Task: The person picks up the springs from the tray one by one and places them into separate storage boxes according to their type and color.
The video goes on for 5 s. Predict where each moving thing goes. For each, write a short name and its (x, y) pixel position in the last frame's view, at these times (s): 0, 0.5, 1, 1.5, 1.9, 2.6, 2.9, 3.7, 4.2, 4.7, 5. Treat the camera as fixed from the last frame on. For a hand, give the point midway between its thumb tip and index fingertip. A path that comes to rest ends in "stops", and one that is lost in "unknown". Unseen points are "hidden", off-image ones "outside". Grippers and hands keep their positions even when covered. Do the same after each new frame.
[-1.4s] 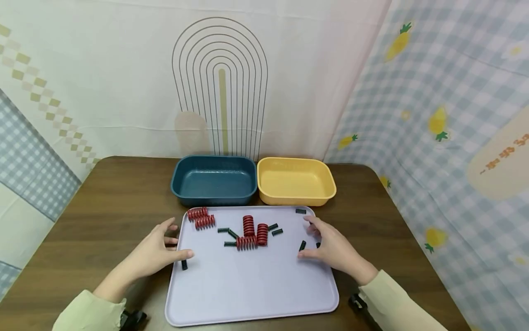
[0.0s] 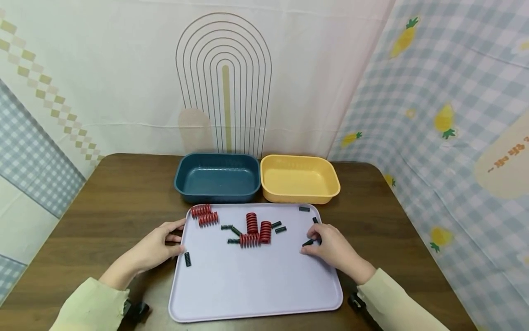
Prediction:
small dark green spring: (308, 243) (310, 241) (312, 210) (314, 186) (311, 183) (308, 184) (308, 186) (308, 191) (308, 191) hidden hidden
right hand: (306, 244) (306, 242) (312, 210) (314, 184) (310, 182) (308, 183) (311, 184) (314, 213) (320, 236) (319, 242) (320, 243)

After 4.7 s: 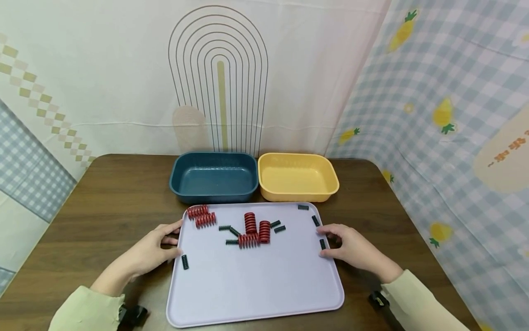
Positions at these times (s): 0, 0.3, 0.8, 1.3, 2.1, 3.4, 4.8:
small dark green spring: (322, 245) (322, 245) (322, 243) (322, 236) (321, 207) (314, 185) (311, 179)
right hand: (319, 241) (320, 242) (319, 243) (319, 236) (322, 205) (312, 183) (310, 178)

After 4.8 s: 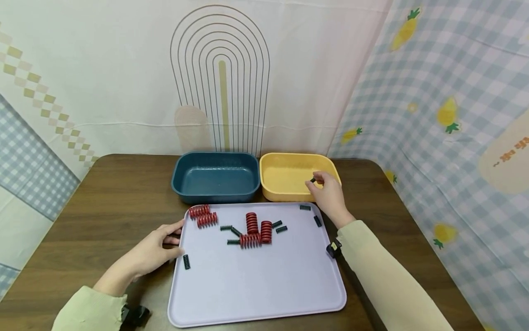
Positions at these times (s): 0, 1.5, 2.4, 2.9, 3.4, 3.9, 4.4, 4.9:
large red spring: (266, 232) (266, 232) (266, 232) (266, 232) (267, 232) (268, 224) (258, 202) (238, 178)
right hand: (312, 178) (281, 211) (268, 230) (268, 231) (268, 233) (270, 224) (259, 203) (239, 180)

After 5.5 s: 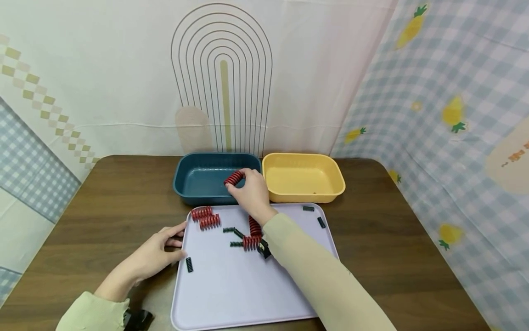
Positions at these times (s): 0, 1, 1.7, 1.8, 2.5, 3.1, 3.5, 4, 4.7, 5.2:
large red spring: (234, 178) (247, 193) stops
right hand: (235, 178) (237, 179) (260, 206) (262, 212) (262, 219) (258, 220) stops

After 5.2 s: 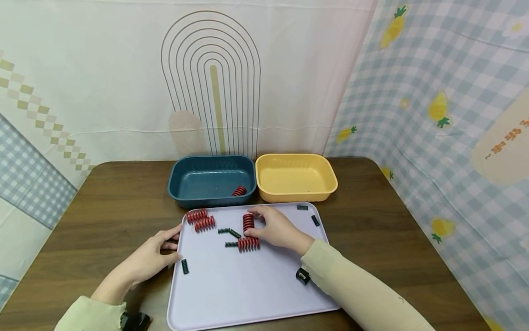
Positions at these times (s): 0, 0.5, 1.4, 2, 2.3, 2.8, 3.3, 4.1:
large red spring: (248, 222) (248, 221) (245, 205) (237, 189) (230, 183) (229, 180) (229, 182) (223, 192)
right hand: (248, 221) (247, 222) (244, 207) (236, 189) (228, 183) (228, 179) (227, 183) (231, 186)

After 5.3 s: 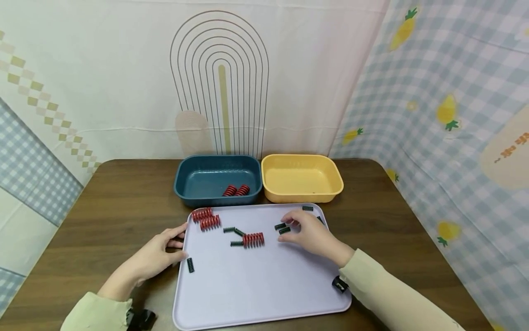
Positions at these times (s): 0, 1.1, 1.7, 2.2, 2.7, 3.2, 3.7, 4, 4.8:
small dark green spring: (284, 230) (286, 235) (287, 232) (291, 219) (306, 188) (307, 176) (305, 178) (304, 179) (303, 187)
right hand: (281, 231) (285, 237) (287, 235) (291, 221) (306, 190) (306, 178) (304, 179) (304, 178) (309, 181)

